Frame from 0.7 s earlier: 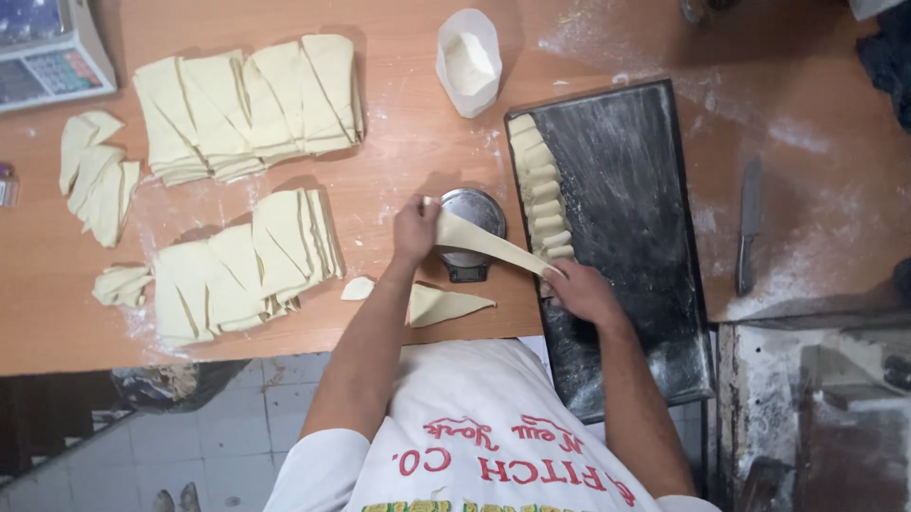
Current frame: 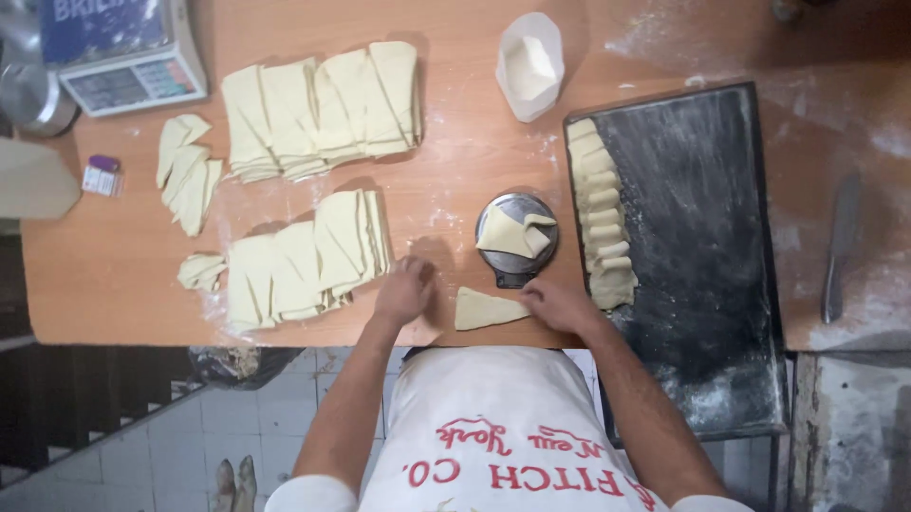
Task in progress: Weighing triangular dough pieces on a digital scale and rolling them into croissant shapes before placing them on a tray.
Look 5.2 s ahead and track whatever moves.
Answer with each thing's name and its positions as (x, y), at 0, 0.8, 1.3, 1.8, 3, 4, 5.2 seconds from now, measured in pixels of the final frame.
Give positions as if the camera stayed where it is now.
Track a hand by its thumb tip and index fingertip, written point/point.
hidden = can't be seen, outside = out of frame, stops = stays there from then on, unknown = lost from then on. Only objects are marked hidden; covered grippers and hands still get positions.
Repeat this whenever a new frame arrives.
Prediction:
stretched dough triangle: (512, 235) (512, 235) (512, 235) (512, 235) (512, 235) (512, 235) (532, 237)
small dough scrap: (417, 285) (448, 286) (468, 288) (462, 299) (471, 312) hidden (434, 259)
left hand: (432, 284)/(428, 268) (447, 291)/(449, 286) (468, 296)/(466, 278) (466, 298)/(466, 289) (467, 315)/(466, 299) (434, 264)/(438, 247) (499, 252)/(515, 233)
right hand: (528, 302)/(524, 296) (504, 296)/(501, 279) (455, 308)/(468, 273) (469, 306)/(468, 291) (466, 331)/(465, 307) (507, 287)/(508, 269) (564, 254)/(561, 243)

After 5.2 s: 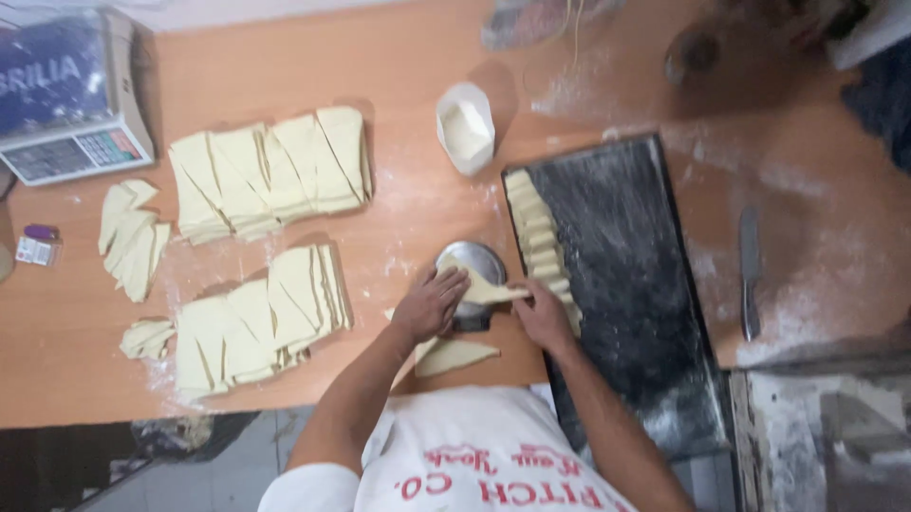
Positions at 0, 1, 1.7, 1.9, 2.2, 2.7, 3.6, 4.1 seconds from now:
stretched dough triangle: (481, 289) (467, 292) (530, 365) (569, 361) (586, 328) (551, 323) (561, 336) (561, 336)
flat dough triangle: hidden hidden hidden hidden hidden hidden (290, 286) (341, 315)
left hand: (454, 302)/(469, 282) (440, 289)/(442, 270) (515, 306)/(522, 333) (569, 358)/(570, 328) (574, 316)/(589, 294) (433, 306)/(428, 300) (249, 328)/(245, 316) (311, 330)/(322, 305)
right hand: (514, 300)/(512, 289) (523, 317)/(532, 307) (519, 352)/(540, 342) (568, 364)/(589, 351) (575, 341)/(598, 338) (533, 334)/(553, 321) (275, 274)/(286, 249) (339, 317)/(348, 328)

